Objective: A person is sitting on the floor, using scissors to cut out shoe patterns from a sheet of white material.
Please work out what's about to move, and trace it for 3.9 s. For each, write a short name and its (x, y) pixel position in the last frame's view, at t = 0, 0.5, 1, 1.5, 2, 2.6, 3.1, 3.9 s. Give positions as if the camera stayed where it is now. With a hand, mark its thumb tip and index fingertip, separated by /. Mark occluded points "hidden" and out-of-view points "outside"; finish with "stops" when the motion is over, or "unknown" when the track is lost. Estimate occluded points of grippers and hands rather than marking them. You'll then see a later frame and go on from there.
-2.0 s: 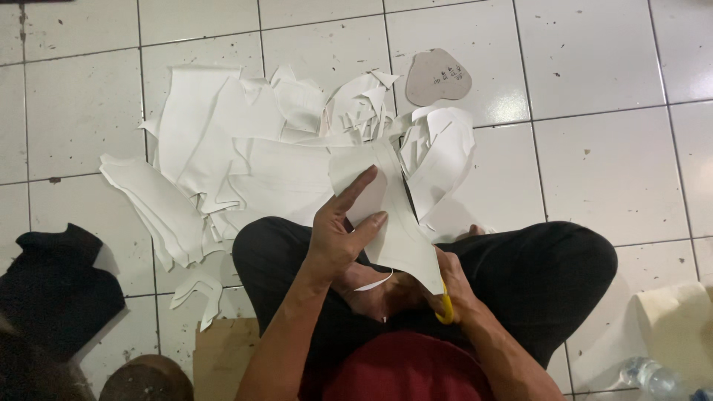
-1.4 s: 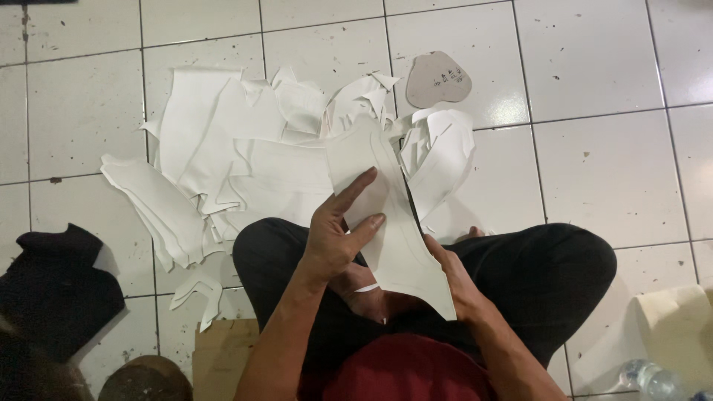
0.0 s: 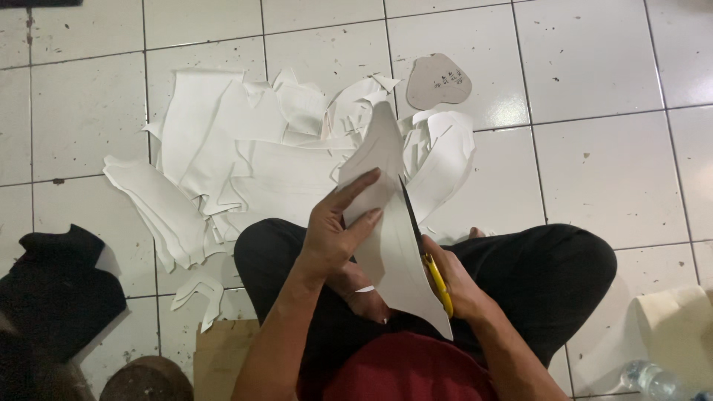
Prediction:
yellow-handled scissors: (424, 251) (428, 251) (418, 203) (417, 194) (426, 246) (426, 247) (425, 247) (424, 225)
white shoe pattern piece: (390, 221) (397, 232) (416, 254) (425, 256) (399, 255) (399, 255) (402, 255) (422, 269)
left hand: (379, 215)/(376, 173) (378, 214)/(384, 191) (393, 231)/(396, 191) (402, 231)/(398, 189) (390, 231)/(396, 198) (387, 234)/(398, 200) (391, 233)/(397, 197) (399, 234)/(400, 199)
right hand: (413, 271)/(408, 265) (415, 286)/(413, 276) (435, 280)/(434, 244) (432, 279)/(432, 245) (426, 264)/(403, 255) (421, 259)/(412, 261) (421, 254)/(410, 263) (423, 277)/(411, 246)

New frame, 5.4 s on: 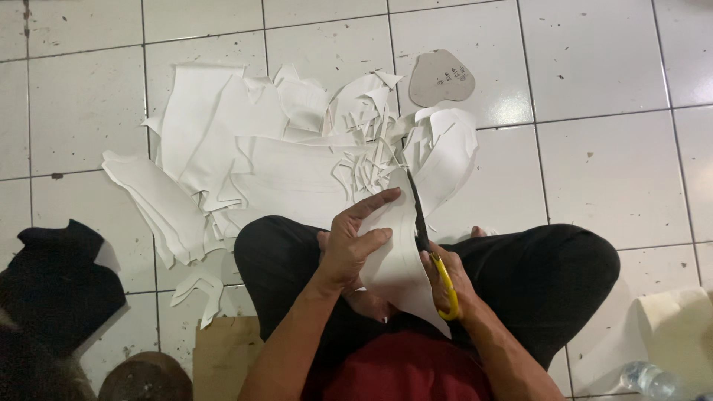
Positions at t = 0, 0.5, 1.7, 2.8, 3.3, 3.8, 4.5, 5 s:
yellow-handled scissors: (427, 245) (469, 222) (480, 213) (425, 253) (424, 252) (427, 255) (426, 257) (444, 239)
white shoe pattern piece: (397, 254) (356, 239) (171, 208) stops
white shoe pattern piece: (449, 162) (449, 162) (449, 162) (378, 175) (382, 173) (383, 173) (394, 181) (394, 199)
left hand: (387, 237)/(392, 197) (351, 237)/(346, 224) (405, 228)/(404, 190) (386, 210)/(361, 165) (390, 206)/(370, 164) (384, 200)/(375, 173) (410, 213)/(400, 183) (398, 222)/(384, 168)
right hand: (425, 257)/(422, 274) (468, 223)/(450, 245) (459, 214)/(459, 224) (425, 271)/(410, 279) (418, 271)/(410, 277) (421, 271)/(416, 292) (426, 253)/(415, 285) (435, 240)/(422, 270)

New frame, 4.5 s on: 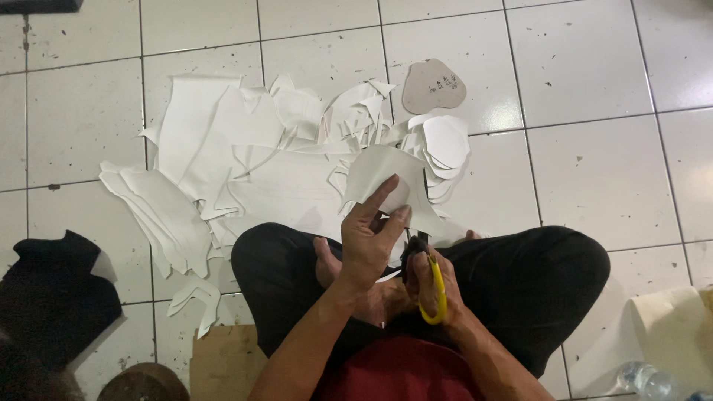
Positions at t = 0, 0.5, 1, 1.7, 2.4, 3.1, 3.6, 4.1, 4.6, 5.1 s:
yellow-handled scissors: (421, 262) (437, 244) (421, 263) (429, 259) (427, 259) (440, 260) (437, 271) (440, 243) (427, 248) (415, 253)
white shoe pattern piece: (388, 187) (388, 205) (360, 213) (378, 210) (379, 214) (405, 231) (410, 235) (393, 216) (347, 179) (366, 184)
left hand: (404, 219)/(393, 189) (392, 227)/(376, 175) (357, 190)/(351, 171) (381, 234)/(395, 211) (372, 206)/(380, 186) (403, 223)/(401, 201) (404, 217)/(404, 192) (380, 198)/(353, 166) (358, 201)/(313, 163) (387, 214)/(377, 187)
right hand: (421, 257)/(410, 290) (429, 245)/(417, 275) (398, 280)/(408, 289) (426, 286)/(421, 285) (423, 277)/(428, 288) (412, 278)/(417, 286) (405, 290)/(422, 287) (436, 245)/(426, 268) (420, 256)/(416, 273) (412, 266)/(397, 269)

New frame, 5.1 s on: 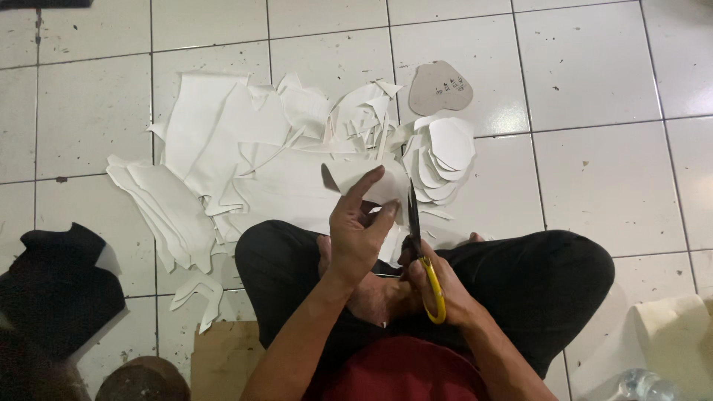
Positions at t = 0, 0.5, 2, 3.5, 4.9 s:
left hand: (394, 214)/(384, 187) (401, 216)/(387, 187) (393, 215)/(386, 176) (392, 212)/(384, 175) (376, 213)/(364, 181)
right hand: (417, 266)/(401, 269) (417, 254)/(407, 270) (419, 263)/(410, 273) (415, 260)/(416, 275) (417, 268)/(415, 281)

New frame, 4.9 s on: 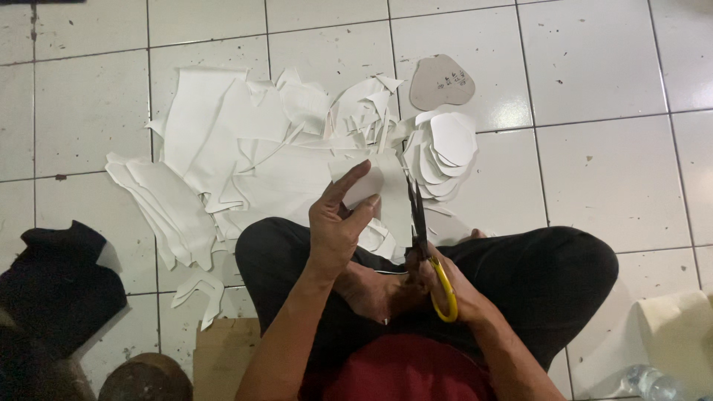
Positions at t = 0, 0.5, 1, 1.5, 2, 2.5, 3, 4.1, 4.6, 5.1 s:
yellow-handled scissors: (424, 251) (425, 252) (427, 255) (430, 251) (434, 254) (431, 243) (422, 229) (433, 243) stops
white shoe pattern piece: (377, 189) (376, 197) (380, 196) (383, 198) (386, 203) (391, 212) (391, 217) (400, 220) (405, 227) (408, 236)
left hand: (376, 210)/(364, 177) (378, 220)/(378, 175) (379, 216)/(377, 179) (386, 221)/(382, 172) (387, 218)/(380, 174) (388, 222)/(383, 170) (379, 213)/(375, 163) (394, 222)/(392, 170) (395, 217)/(398, 177) (387, 212)/(397, 191)
right hand: (418, 265)/(416, 278) (420, 266)/(413, 273) (426, 264)/(420, 280) (430, 278)/(406, 260) (425, 271)/(417, 274) (429, 291)/(417, 243) (423, 295)/(405, 261) (420, 283)/(418, 269) (419, 284)/(409, 239) (423, 280)/(418, 267)

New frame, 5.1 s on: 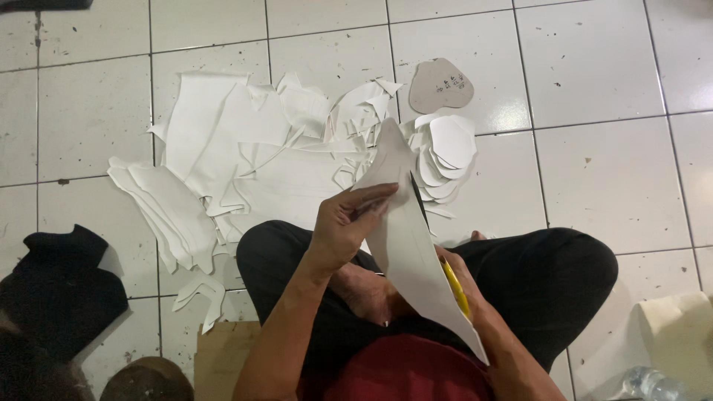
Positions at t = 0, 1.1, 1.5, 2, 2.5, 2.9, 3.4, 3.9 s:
yellow-handled scissors: (436, 247) (425, 195) (422, 216) (429, 249) (431, 249) (430, 249) (423, 202) (430, 250)
white shoe pattern piece: (408, 239) (434, 259) (419, 263) (407, 262) (407, 262) (407, 262) (436, 276) (398, 247)
left hand: (387, 215)/(396, 195) (402, 221)/(404, 190) (388, 219)/(389, 192) (387, 228)/(402, 203) (388, 228)/(405, 203) (390, 229)/(405, 203) (404, 230)/(409, 200) (394, 233)/(403, 203)
right hand: (423, 283)/(418, 270) (424, 287)/(416, 253) (425, 293)/(415, 248) (425, 268)/(411, 267) (429, 266)/(424, 273) (429, 268)/(420, 272) (429, 280)/(414, 245) (429, 265)/(423, 263)

